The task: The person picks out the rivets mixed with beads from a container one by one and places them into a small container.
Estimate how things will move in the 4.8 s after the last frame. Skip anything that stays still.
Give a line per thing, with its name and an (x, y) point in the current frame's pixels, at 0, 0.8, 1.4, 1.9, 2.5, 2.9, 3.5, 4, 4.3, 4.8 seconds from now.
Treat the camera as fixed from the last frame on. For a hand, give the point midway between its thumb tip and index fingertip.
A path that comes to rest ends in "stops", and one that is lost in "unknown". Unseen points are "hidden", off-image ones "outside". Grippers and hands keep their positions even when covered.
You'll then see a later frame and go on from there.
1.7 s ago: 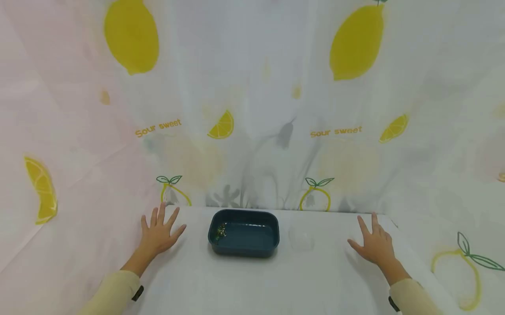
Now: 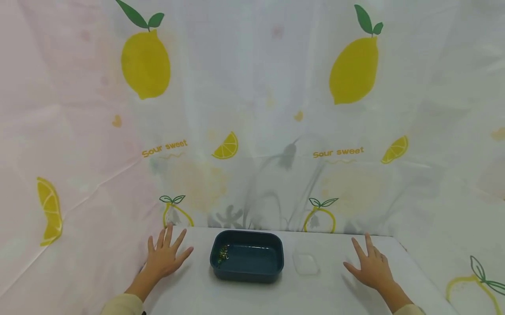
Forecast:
left hand: (183, 241) (184, 243) (214, 240) (223, 248) stops
right hand: (346, 254) (336, 246) (310, 231) (291, 228) (265, 232) (259, 234) (248, 238) (242, 239) (240, 239) (232, 242)

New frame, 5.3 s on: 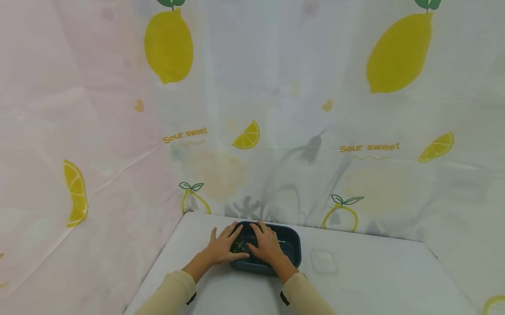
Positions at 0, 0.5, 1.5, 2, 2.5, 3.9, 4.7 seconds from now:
right hand: (244, 235) (240, 238) (238, 245) (237, 247) (239, 249) stops

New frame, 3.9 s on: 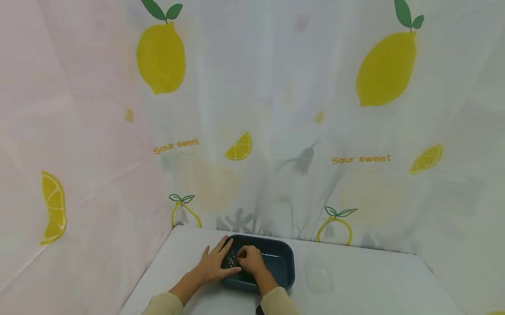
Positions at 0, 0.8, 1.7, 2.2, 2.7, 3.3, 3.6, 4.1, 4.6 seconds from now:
tiny metal rivet: hidden hidden hidden (238, 255) (242, 249) (256, 244) (262, 243) (267, 244) (275, 242)
right hand: (233, 257) (233, 261) (233, 259) (232, 254) (237, 249) (250, 244) (255, 245) (261, 246) (269, 243)

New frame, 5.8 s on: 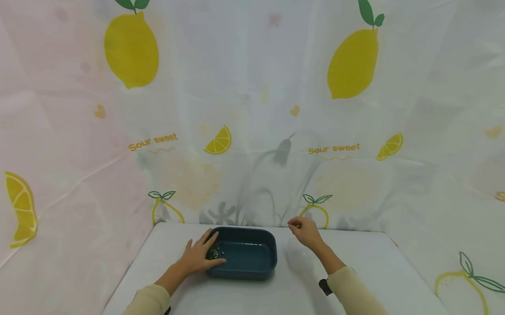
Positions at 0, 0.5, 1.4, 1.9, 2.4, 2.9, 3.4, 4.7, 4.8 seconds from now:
tiny metal rivet: (289, 226) (299, 228) (305, 237) (302, 244) stops
right hand: (284, 227) (295, 229) (301, 239) (299, 245) stops

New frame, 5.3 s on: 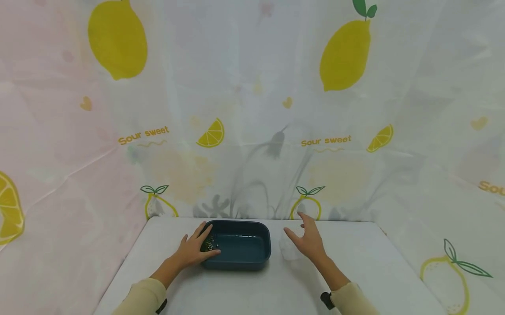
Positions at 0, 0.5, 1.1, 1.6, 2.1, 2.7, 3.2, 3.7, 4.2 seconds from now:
right hand: (288, 222) (274, 223) (268, 225) (263, 227) (258, 227) (256, 225) (253, 228) (246, 226) (237, 230)

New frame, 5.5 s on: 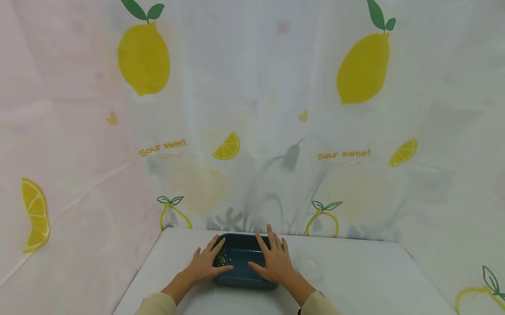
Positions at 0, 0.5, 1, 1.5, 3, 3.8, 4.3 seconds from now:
right hand: (248, 249) (241, 248) (236, 247) (233, 248) (230, 248) (223, 253) (222, 257)

